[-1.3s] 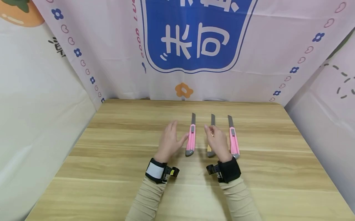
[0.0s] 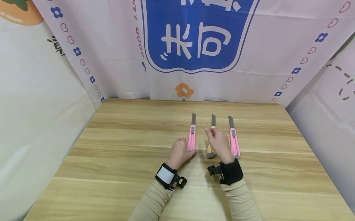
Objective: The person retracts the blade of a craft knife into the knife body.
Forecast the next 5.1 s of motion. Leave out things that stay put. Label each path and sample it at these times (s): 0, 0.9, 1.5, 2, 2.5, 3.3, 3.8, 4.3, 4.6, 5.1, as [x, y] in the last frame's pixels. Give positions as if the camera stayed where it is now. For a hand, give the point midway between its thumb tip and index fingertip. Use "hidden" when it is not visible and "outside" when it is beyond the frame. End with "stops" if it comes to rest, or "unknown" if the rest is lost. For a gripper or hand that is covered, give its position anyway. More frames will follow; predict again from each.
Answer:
pink craft knife: [192, 136] [192, 137] [191, 131] [196, 128] [201, 129] [204, 127] [201, 129] stops
left hand: [188, 149] [187, 151] [187, 146] [191, 142] [195, 144] [197, 143] [194, 149] stops
right hand: [202, 128] [202, 130] [200, 130] [199, 128] [199, 128] [201, 128] [198, 130] [196, 121] [195, 117] [194, 117]

